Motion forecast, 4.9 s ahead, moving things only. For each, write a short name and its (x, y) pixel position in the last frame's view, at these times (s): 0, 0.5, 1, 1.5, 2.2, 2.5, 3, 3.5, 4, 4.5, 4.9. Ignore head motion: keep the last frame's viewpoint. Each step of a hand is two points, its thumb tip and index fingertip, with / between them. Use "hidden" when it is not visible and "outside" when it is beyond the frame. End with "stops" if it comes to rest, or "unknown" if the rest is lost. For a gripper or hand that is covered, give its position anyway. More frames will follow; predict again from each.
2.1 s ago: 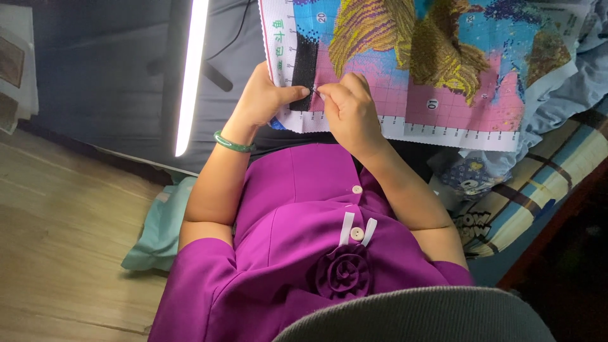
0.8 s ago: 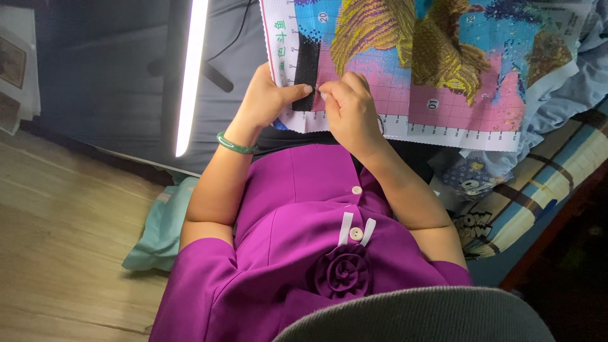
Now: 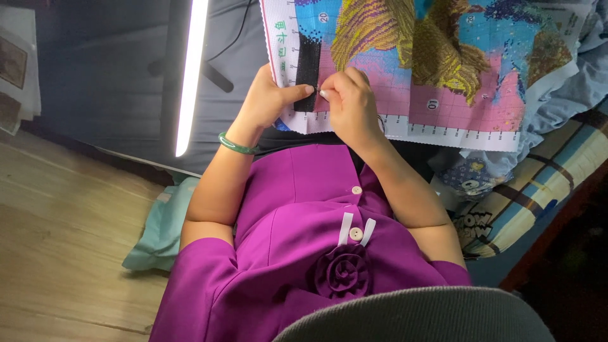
needle with black thread: (318, 91) (320, 91) (316, 90) (572, 135) (316, 90) (316, 90) (318, 90) (319, 91) (317, 89) (589, 157) (374, 84)
right hand: (329, 89)/(328, 94) (329, 92)/(326, 95) (324, 89)/(319, 88) (581, 133)/(564, 137) (332, 93)/(322, 88) (330, 91)/(322, 87) (333, 90)/(323, 87) (329, 89)/(326, 91) (323, 84)/(320, 87) outside/(587, 171) (384, 84)/(380, 86)

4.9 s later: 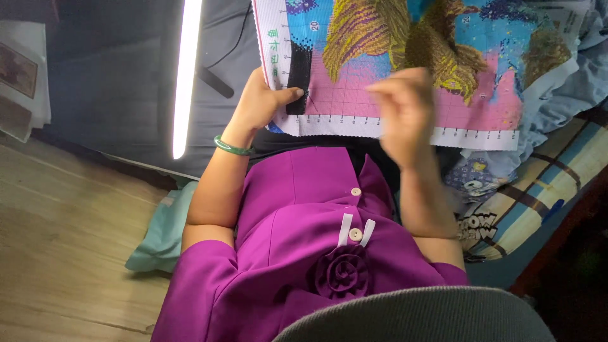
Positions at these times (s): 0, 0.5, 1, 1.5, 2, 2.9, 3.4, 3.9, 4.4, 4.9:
needle with black thread: (366, 88) (312, 93) (313, 92) (316, 92) (320, 95) (332, 90) (311, 92) (312, 91) (317, 93) (312, 91)
left hand: (299, 93)/(295, 82) (299, 93)/(298, 83) (307, 93)/(298, 85) (319, 91)/(311, 80) (321, 96)/(311, 83) (304, 93)/(296, 83) (305, 92)/(296, 83) (308, 89)/(300, 80) (315, 91)/(307, 81) (321, 90)/(308, 77)
right hand: (375, 88)/(371, 90) (325, 93)/(317, 90) (325, 93)/(320, 94) (319, 89)/(321, 89) (329, 86)/(329, 97) (339, 89)/(337, 92) (326, 91)/(318, 91) (326, 90)/(319, 94) (320, 91)/(322, 92) (316, 89)/(314, 87)

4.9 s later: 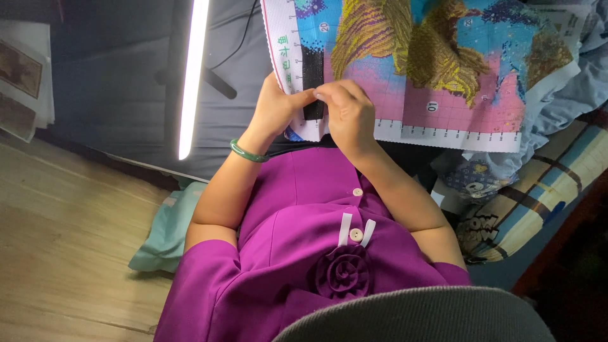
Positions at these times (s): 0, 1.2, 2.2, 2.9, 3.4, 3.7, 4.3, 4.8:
needle with black thread: (315, 93) (314, 93) (318, 92) (315, 93) (587, 140) (499, 97) (315, 90) (315, 89)
left hand: (325, 92)/(311, 79) (311, 88)/(301, 79) (318, 89)/(306, 79) (323, 93)/(311, 78) (298, 89)/(295, 81) (302, 91)/(300, 81) (307, 90)/(299, 83) (313, 87)/(301, 82)
right hand: (320, 91)/(318, 89) (325, 96)/(319, 94) (323, 90)/(325, 90) (314, 88)/(317, 93) (603, 143)/(582, 145) (520, 94)/(519, 87) (329, 90)/(321, 92) (330, 87)/(323, 92)

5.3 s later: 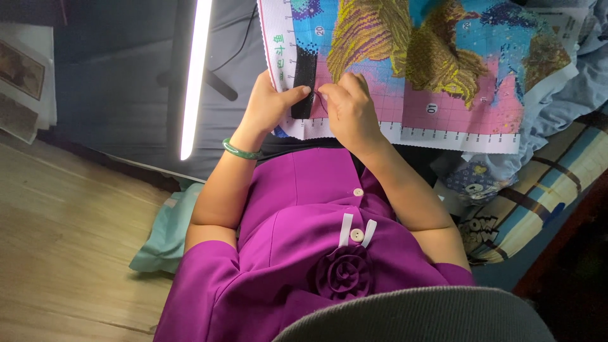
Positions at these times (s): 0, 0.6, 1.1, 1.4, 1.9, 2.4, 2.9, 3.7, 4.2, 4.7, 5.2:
needle with black thread: (316, 90) (319, 93) (323, 97) (564, 135) (332, 95) (314, 93) (317, 93) (317, 94) (545, 116) (338, 92) (313, 93)
left hand: (318, 89)/(303, 83) (320, 91)/(311, 83) (327, 94)/(317, 84) (299, 91)/(293, 86) (310, 91)/(301, 82) (310, 91)/(300, 83) (314, 92)/(302, 87) (326, 94)/(313, 81) (303, 96)/(298, 81) (310, 93)/(301, 83) (310, 91)/(301, 83)
right hand: (331, 89)/(323, 94) (325, 89)/(326, 89) (327, 90)/(329, 100) (534, 129)/(541, 131) (339, 94)/(336, 97) (326, 96)/(320, 95) (327, 93)/(323, 96) (323, 93)/(319, 94) (520, 110)/(519, 113) (346, 90)/(343, 92) (327, 94)/(318, 93)

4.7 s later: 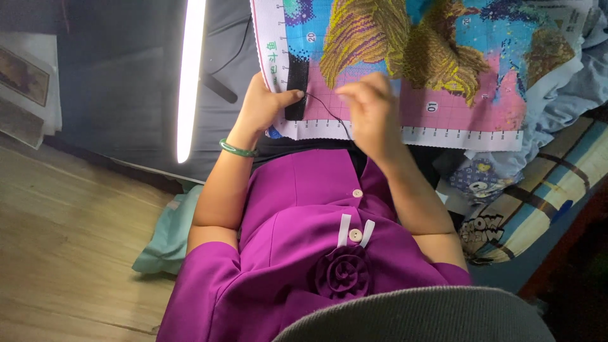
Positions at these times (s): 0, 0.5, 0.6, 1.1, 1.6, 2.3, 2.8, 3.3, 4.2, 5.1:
needle with black thread: (335, 92) (311, 93) (311, 93) (314, 94) (316, 95) (325, 91) (520, 129) (314, 93) stops
left hand: (309, 93)/(299, 84) (308, 92)/(299, 84) (311, 91)/(301, 83) (314, 93)/(304, 82) (322, 93)/(310, 81) (316, 96)/(307, 86) (298, 95)/(296, 82) (306, 95)/(299, 85) (311, 90)/(303, 83) (326, 92)/(312, 79)
right hand: (343, 90)/(340, 92) (325, 94)/(317, 94) (324, 94)/(316, 96) (325, 91)/(321, 96) (321, 90)/(323, 93) (359, 91)/(346, 99) (521, 122)/(512, 124) (326, 92)/(320, 94) (323, 89)/(322, 92) (316, 86)/(317, 96)

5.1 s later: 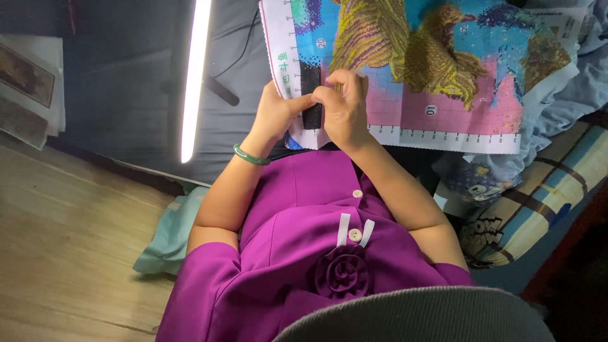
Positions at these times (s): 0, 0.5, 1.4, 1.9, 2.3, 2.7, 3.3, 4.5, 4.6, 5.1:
needle with black thread: (314, 96) (481, 106) (313, 94) (314, 93) (315, 94) (321, 91) (356, 118) (339, 108) (334, 110) (337, 89)
left hand: (327, 95)/(313, 82) (303, 94)/(298, 83) (311, 91)/(303, 83) (312, 91)/(303, 81) (318, 93)/(308, 81) (323, 91)/(311, 76) (316, 96)/(305, 85) (247, 70)/(244, 72) (248, 72)/(245, 68) (311, 98)/(288, 64)
right hand: (317, 89)/(318, 99) (488, 97)/(486, 106) (323, 93)/(319, 93) (324, 93)/(319, 96) (321, 92)/(321, 93) (331, 88)/(334, 80) (360, 114)/(354, 122) (339, 109)/(339, 102) (333, 117)/(337, 104) (336, 95)/(338, 76)

